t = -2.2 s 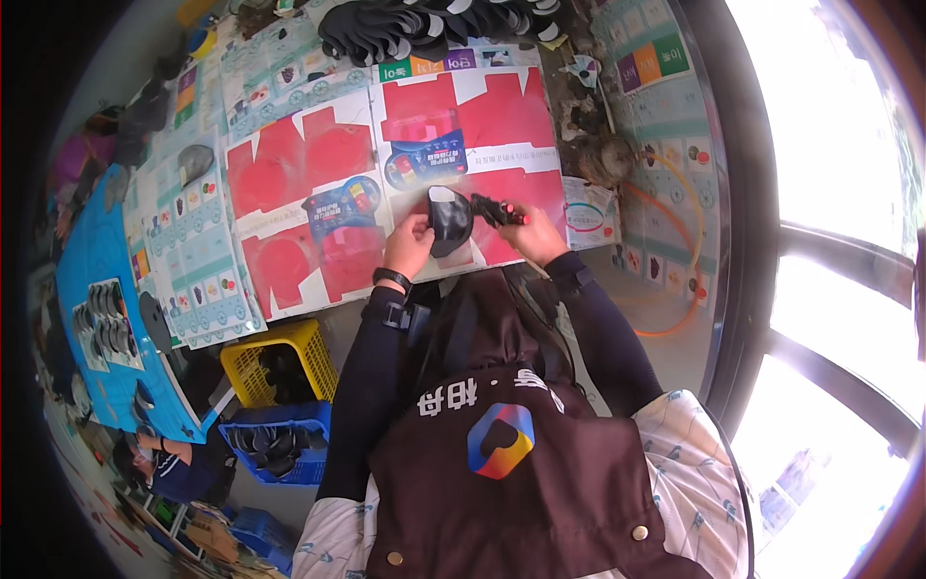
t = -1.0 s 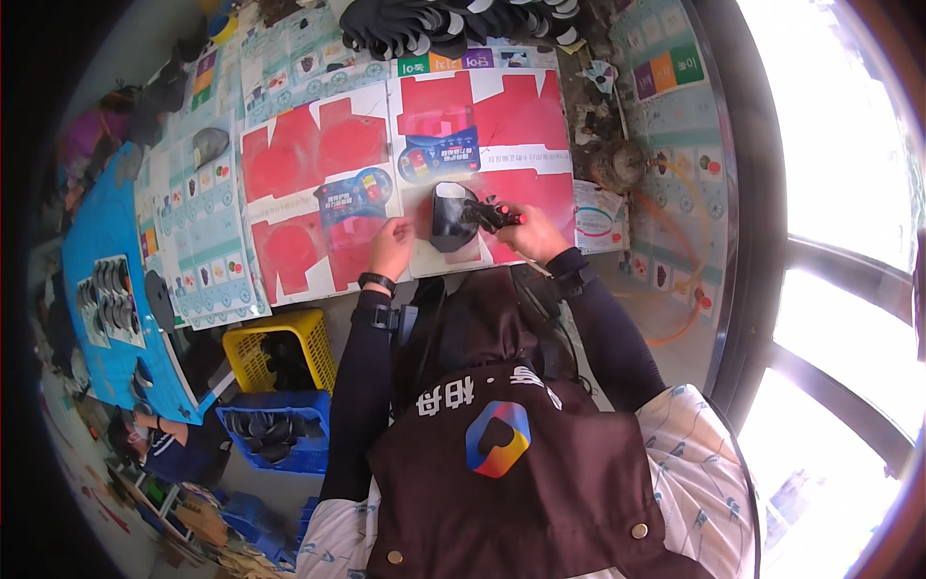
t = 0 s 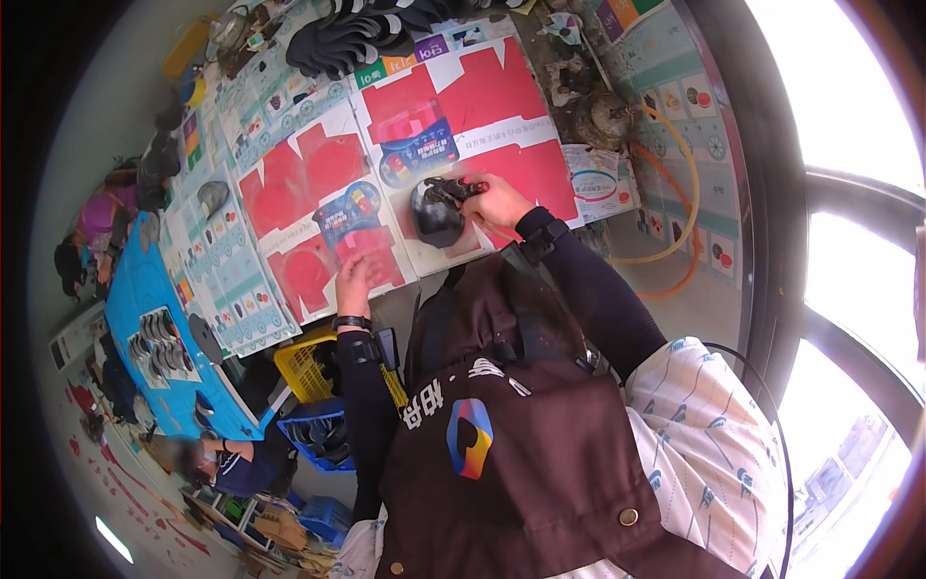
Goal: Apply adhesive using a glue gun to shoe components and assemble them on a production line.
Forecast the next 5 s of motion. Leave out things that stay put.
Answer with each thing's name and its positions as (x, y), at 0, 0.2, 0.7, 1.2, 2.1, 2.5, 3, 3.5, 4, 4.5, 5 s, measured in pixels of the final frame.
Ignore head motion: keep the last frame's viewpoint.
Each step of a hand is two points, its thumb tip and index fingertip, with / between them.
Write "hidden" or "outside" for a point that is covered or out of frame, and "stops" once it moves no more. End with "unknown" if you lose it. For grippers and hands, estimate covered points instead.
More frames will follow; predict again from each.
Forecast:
black glue spray gun: (457, 190) (462, 204) (460, 202) (470, 217) (478, 233) (491, 201) (543, 171) (529, 197) (520, 218) (540, 268) (532, 246)
black shoe piece with white patch: (435, 214) (435, 214) (435, 214) (435, 214) (443, 213) (445, 211) (320, 205) (227, 237) stops
stack of black shoe pieces: (314, 48) (314, 48) (314, 48) (314, 48) (314, 48) (314, 48) (314, 48) (314, 48) (314, 48) (322, 49) (279, 88)
left hand: (365, 258)/(367, 253) (361, 252)/(363, 247) (375, 223)/(378, 218) (393, 211)/(393, 207) (427, 209)/(423, 210) (428, 209)/(421, 211) (311, 221)/(313, 220) (247, 245)/(244, 251) (293, 91)/(301, 100) (320, 53)/(317, 68) (325, 38)/(310, 35)
right hand: (467, 210)/(463, 204) (473, 217)/(470, 213) (471, 223)/(462, 206) (481, 229)/(474, 215) (493, 240)/(486, 230) (504, 213)/(499, 200) (551, 197)/(539, 182) (542, 223)/(532, 202) (519, 251)/(515, 228) (538, 297)/(537, 273) (532, 276)/(531, 253)

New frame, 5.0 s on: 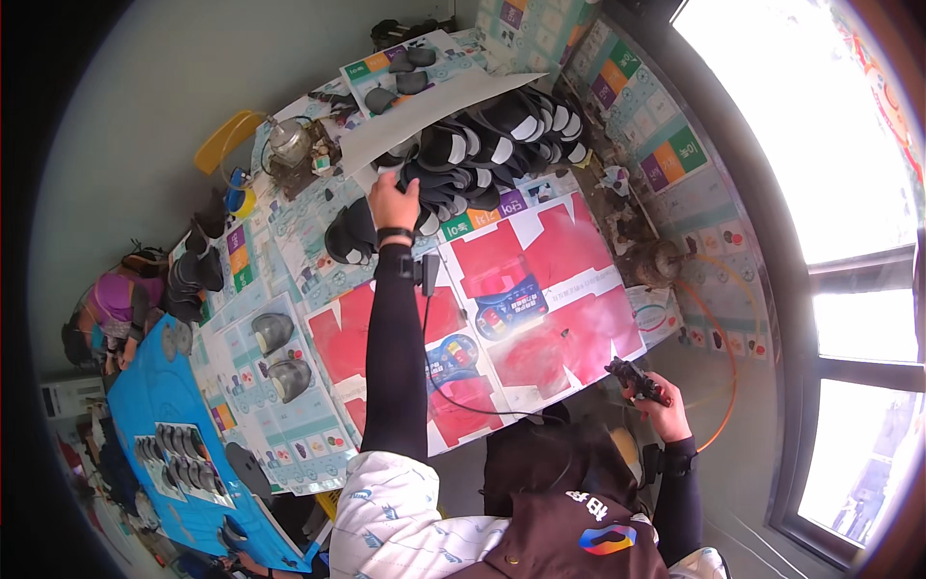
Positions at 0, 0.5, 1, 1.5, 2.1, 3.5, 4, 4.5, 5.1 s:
black glue spray gun: (637, 381) (641, 399) (647, 387) (637, 365) (616, 333) (563, 348) (579, 348) (588, 360) (526, 387)
black shoe piece with white patch: hidden hidden (341, 233) (326, 265) (497, 553) (542, 374) (552, 373) (552, 377) (511, 400)
left hand: (414, 182)/(396, 176) (397, 174)/(383, 176) (331, 226)/(317, 227) (312, 265)/(303, 264) (456, 553)/(455, 543) (523, 382)/(513, 371) (529, 381)/(521, 367) (531, 381)/(523, 369) (511, 371)/(509, 360)
right hand: (641, 404)/(636, 386) (643, 419)/(639, 401) (649, 408)/(644, 392) (644, 390)/(637, 373) (624, 353)/(610, 343) (577, 365)/(568, 351) (591, 360)/(581, 347) (601, 368)/(597, 358) (585, 367)/(582, 361)

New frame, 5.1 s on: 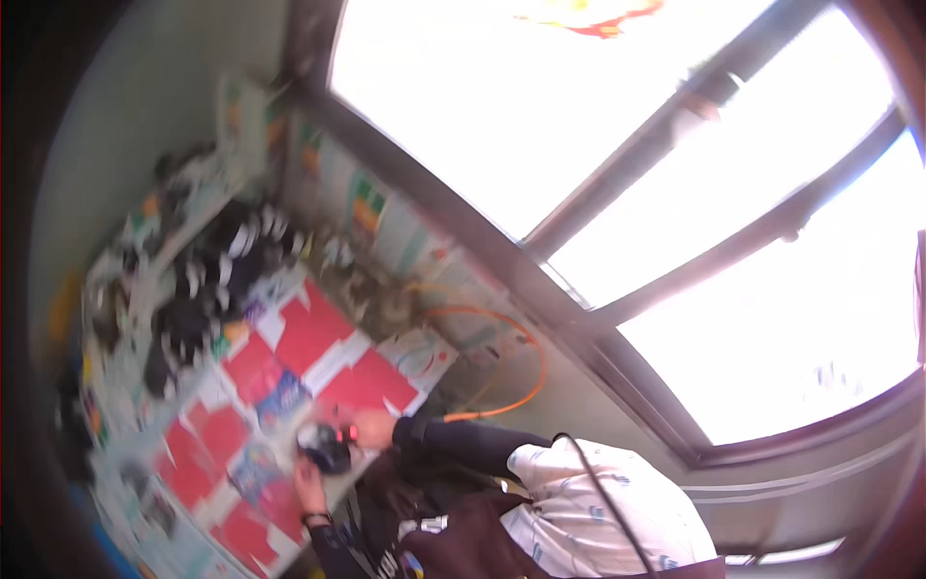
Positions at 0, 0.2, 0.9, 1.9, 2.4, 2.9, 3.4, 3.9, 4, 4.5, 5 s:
black glue spray gun: (337, 433) (363, 397) (356, 412) (342, 396) (340, 402) (349, 415) (362, 403) (376, 407) (372, 402) (375, 389) (387, 378)
black shoe piece with white patch: (323, 447) (344, 413) (336, 421) (336, 421) (336, 421) (336, 421) (349, 409) (347, 412) (348, 412) (353, 411) (344, 413)
left hand: (333, 421)/(329, 411) (327, 428)/(323, 419) (320, 436)/(316, 429) (309, 469)/(307, 462) (303, 470)/(301, 463) (304, 434)/(304, 427) (323, 420)/(330, 416) (328, 417)/(331, 417) (331, 417)/(332, 416) (341, 419)/(337, 420) (339, 422)/(335, 426)
right hand: (389, 403)/(387, 398) (377, 411)/(372, 401) (376, 402)/(367, 388) (355, 406)/(348, 396) (355, 412)/(348, 405) (365, 416)/(356, 408) (376, 415)/(368, 408) (388, 416)/(378, 407) (388, 415)/(379, 406) (391, 396)/(383, 387) (401, 398)/(387, 386)

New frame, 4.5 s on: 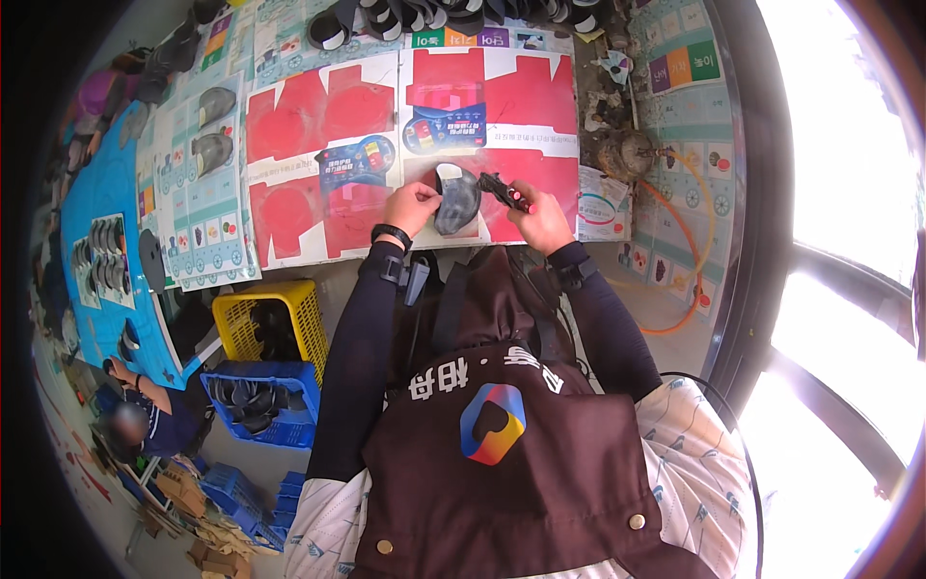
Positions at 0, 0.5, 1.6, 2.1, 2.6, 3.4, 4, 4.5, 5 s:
black glue spray gun: (503, 191) (521, 190) (542, 203) (518, 216) (545, 238) (575, 209) (496, 189) (480, 171) (489, 166)
black shoe piece with white patch: (456, 198) (444, 195) (214, 197) stops
black shoe piece with white patch: (328, 29) (328, 29) (328, 29) (328, 29) (374, 74) (475, 189) (447, 192) stops
left hand: (437, 198)/(431, 198) (432, 201)/(423, 202) (205, 230)/(204, 235) (307, 46)/(285, 64) (335, 29)/(319, 27) (455, 169)/(451, 151) (429, 194)/(419, 185) (430, 203)/(422, 194) (435, 203)/(428, 193)
right hand: (515, 210)/(512, 195) (520, 218)/(515, 198) (541, 229)/(536, 212) (509, 240)/(522, 218) (526, 262)/(540, 241) (576, 233)/(563, 208) (503, 210)/(499, 188) (488, 193)/(485, 178) (495, 189)/(494, 177)

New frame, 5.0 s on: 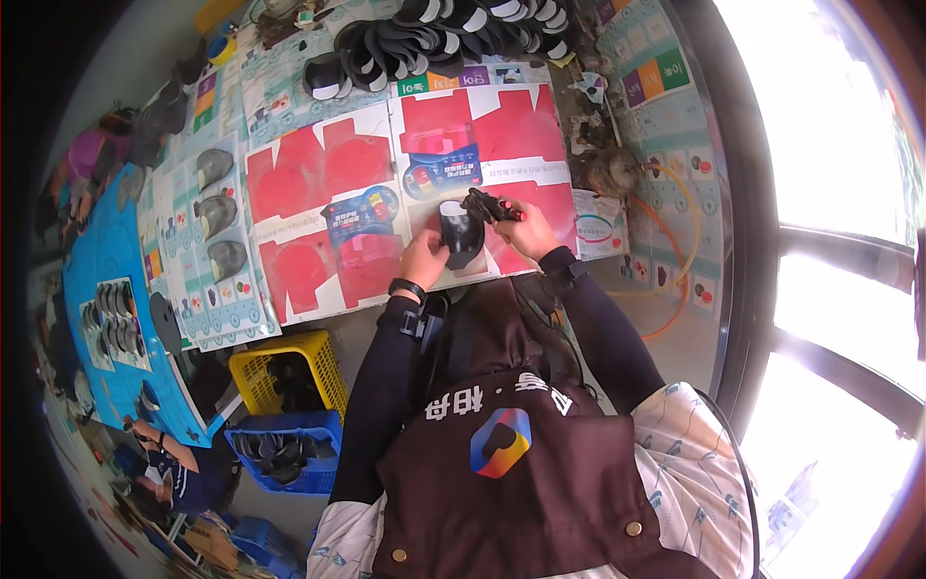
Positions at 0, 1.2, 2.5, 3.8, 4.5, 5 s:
black glue spray gun: (492, 207) (499, 229) (464, 214) (481, 244) (499, 242) (503, 224)
left hand: (445, 247)/(436, 238) (431, 241)/(423, 231) (375, 288)/(371, 280) (422, 231)/(428, 231) (438, 229)/(435, 231) (444, 235)/(436, 236)
right hand: (501, 228)/(497, 216) (510, 248)/(505, 232) (476, 232)/(471, 221) (493, 260)/(484, 247) (509, 259)/(502, 246) (517, 239)/(510, 223)

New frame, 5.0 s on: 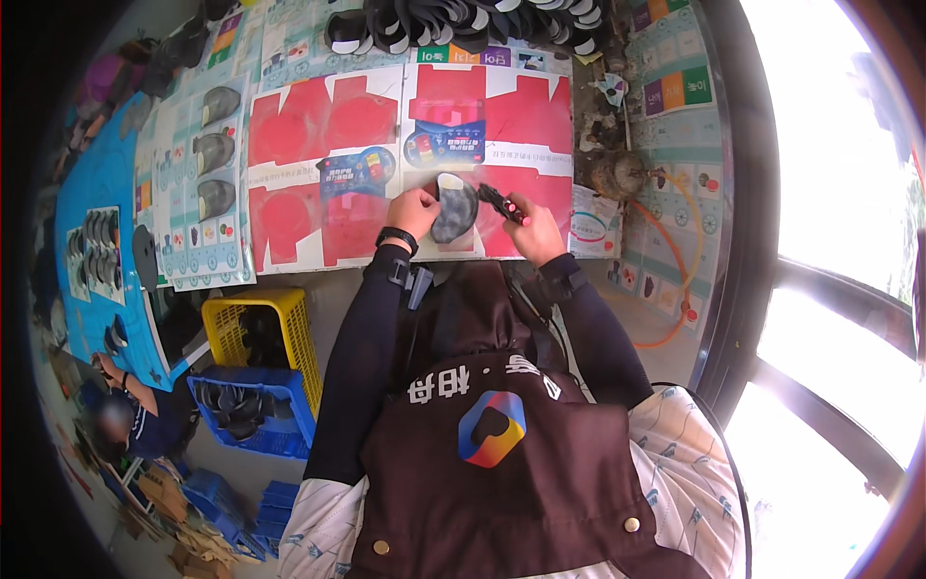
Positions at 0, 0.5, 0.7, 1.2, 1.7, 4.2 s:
black glue spray gun: (501, 203) (520, 204) (547, 204) (539, 197) (519, 190) (529, 260)
black shoe piece with white patch: (453, 207) (450, 212) (423, 208) hidden hidden hidden
black shoe piece with white patch: (346, 32) (346, 32) (346, 32) hidden hidden (370, 63)
left hand: (438, 204)/(430, 204) (409, 204)/(400, 200) (378, 182)/(373, 178) (366, 125)/(364, 117) (414, 86)/(410, 78) (365, 59)/(360, 47)
right hand: (512, 221)/(508, 203) (515, 232)/(516, 207) (541, 229)/(542, 207) (534, 221)/(537, 201) (514, 216)/(518, 196) (524, 281)/(529, 267)

